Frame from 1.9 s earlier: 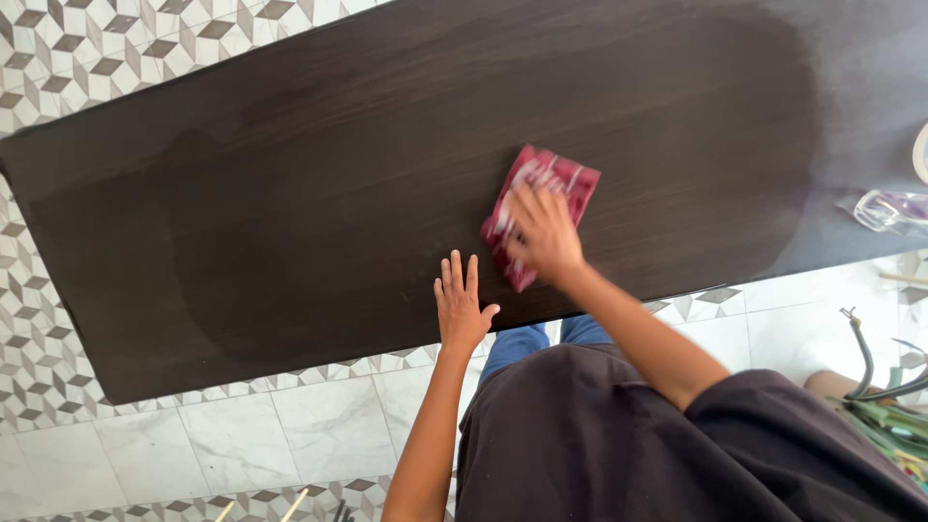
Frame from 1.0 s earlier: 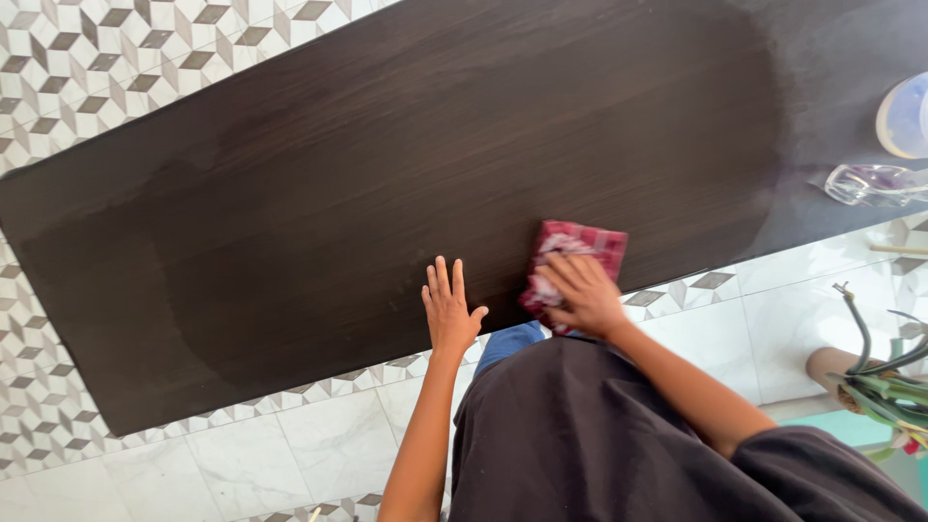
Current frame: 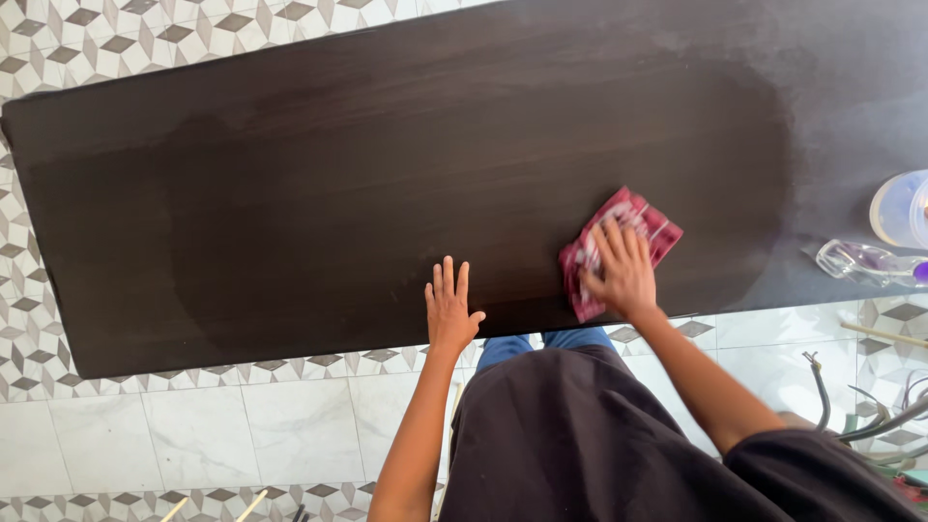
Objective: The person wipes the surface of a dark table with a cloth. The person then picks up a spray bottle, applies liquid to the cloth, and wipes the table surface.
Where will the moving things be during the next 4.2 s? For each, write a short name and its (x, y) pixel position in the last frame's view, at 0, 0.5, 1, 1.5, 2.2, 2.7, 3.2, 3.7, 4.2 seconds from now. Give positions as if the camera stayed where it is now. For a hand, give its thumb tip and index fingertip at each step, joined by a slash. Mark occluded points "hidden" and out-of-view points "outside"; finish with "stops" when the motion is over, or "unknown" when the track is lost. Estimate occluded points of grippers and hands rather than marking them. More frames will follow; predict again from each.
red plaid cloth: (619, 249) (548, 236) (562, 131) (549, 216) (538, 233) (590, 207) (621, 274) (655, 272) (630, 283)
left hand: (481, 314)/(462, 263) (476, 314)/(458, 264) (478, 312)/(458, 263) (459, 293)/(436, 243) (462, 294)/(438, 243) (461, 294)/(437, 244) (462, 295)/(438, 245) (463, 295)/(441, 245) (498, 298)/(481, 248)
right hand: (580, 273)/(592, 229) (521, 266)/(521, 220) (523, 158)/(536, 108) (515, 234)/(526, 190) (508, 251)/(520, 210) (544, 219)/(573, 182) (588, 293)/(610, 256) (619, 277)/(660, 247) (592, 298)/(620, 263)

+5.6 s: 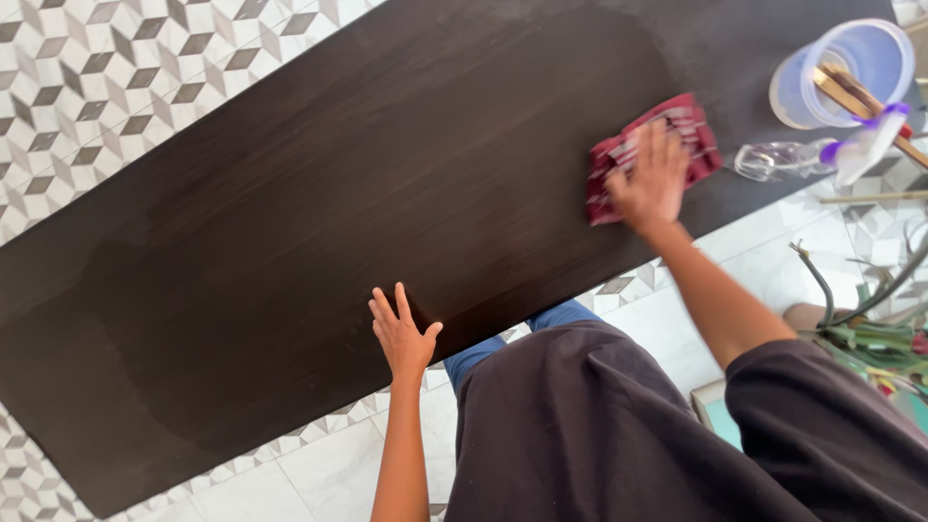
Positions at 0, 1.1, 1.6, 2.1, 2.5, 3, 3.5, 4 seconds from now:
red plaid cloth: (652, 158) (605, 136) (426, 229) (575, 66) (420, 166) (638, 115) (627, 134) (558, 107)
left hand: (439, 324)/(397, 285) (438, 328)/(396, 287) (441, 331)/(392, 294) (445, 305)/(392, 272) (471, 248)/(413, 212) (469, 242)/(407, 211) (466, 244)/(405, 214) (464, 247)/(402, 217)
right hand: (612, 176)/(642, 129) (569, 162)/(590, 113) (431, 261)/(398, 228) (538, 90)/(556, 35) (418, 196)/(391, 157) (598, 131)/(623, 83) (585, 151)/(612, 103) (520, 137)/(538, 85)

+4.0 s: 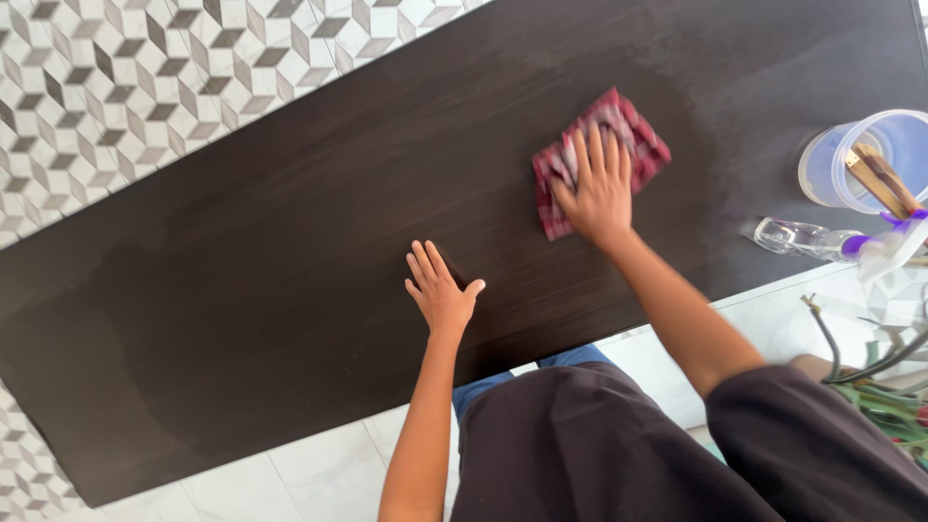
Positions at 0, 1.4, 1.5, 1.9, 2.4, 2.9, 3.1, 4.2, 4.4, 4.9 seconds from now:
red plaid cloth: (599, 161) (579, 313) (566, 294) (496, 141) (492, 324) (452, 155) (428, 276) (369, 314) (455, 298) (435, 317)
left hand: (482, 282)/(425, 244) (482, 284)/(425, 243) (479, 286)/(425, 245) (431, 340)/(379, 309) (421, 343)/(370, 310) (423, 343)/(371, 311) (414, 341)/(366, 305) (350, 356)/(311, 313) stops
right hand: (556, 184)/(582, 136) (557, 355)/(549, 312) (545, 326)/(536, 282) (466, 178)/(467, 125) (502, 371)/(465, 342) (423, 194)/(414, 144) (428, 318)/(400, 278) (354, 345)/(340, 303) (432, 325)/(434, 284) (410, 348)/(415, 304)

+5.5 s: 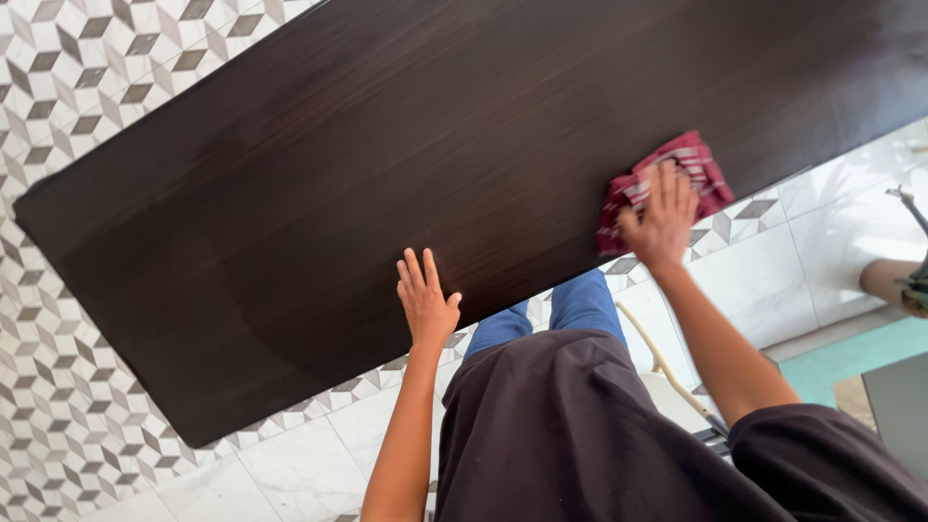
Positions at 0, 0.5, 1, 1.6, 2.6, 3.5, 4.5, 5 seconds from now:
red plaid cloth: (663, 191) (466, 257) (634, 147) (459, 228) (427, 164) (520, 117) (535, 70) (594, 110)
left hand: (458, 295)/(424, 250) (456, 296)/(421, 254) (455, 293)/(414, 257) (455, 296)/(412, 259) (454, 293)/(410, 258) (448, 293)/(404, 257) (453, 288)/(410, 251) (454, 285)/(410, 249)
right hand: (623, 211)/(647, 167) (461, 287)/(437, 251) (601, 161)/(618, 117) (462, 259)/(433, 224) (428, 203)/(397, 168) (495, 157)/(485, 105) (503, 107)/(509, 55) (555, 135)/(566, 86)

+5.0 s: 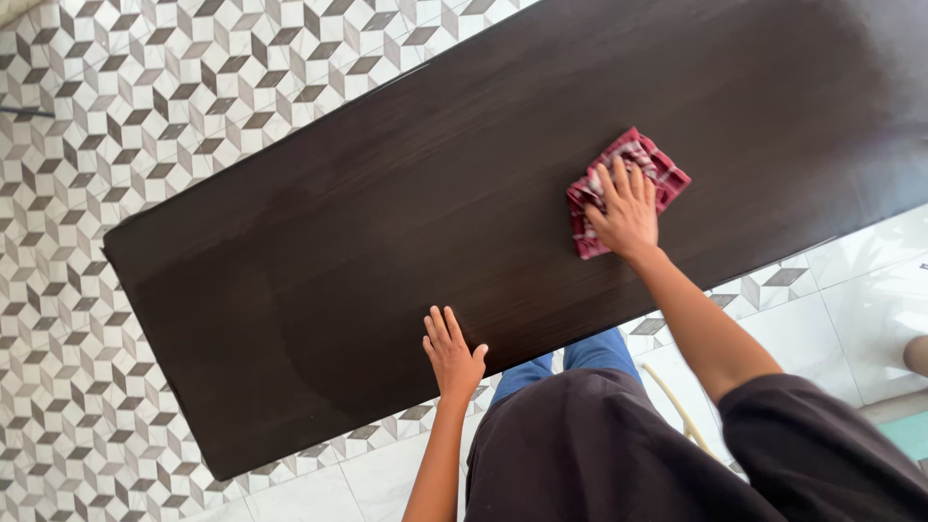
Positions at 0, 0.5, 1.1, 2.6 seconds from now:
red plaid cloth: (626, 190) (629, 257) (631, 290) (606, 320)
left hand: (485, 345)/(445, 309) (484, 346)/(444, 311) (481, 347)/(441, 312) (649, 340)/(619, 292)
right hand: (588, 209)/(600, 167) (596, 277)/(602, 233) (603, 312)/(607, 269) (670, 283)/(668, 256)

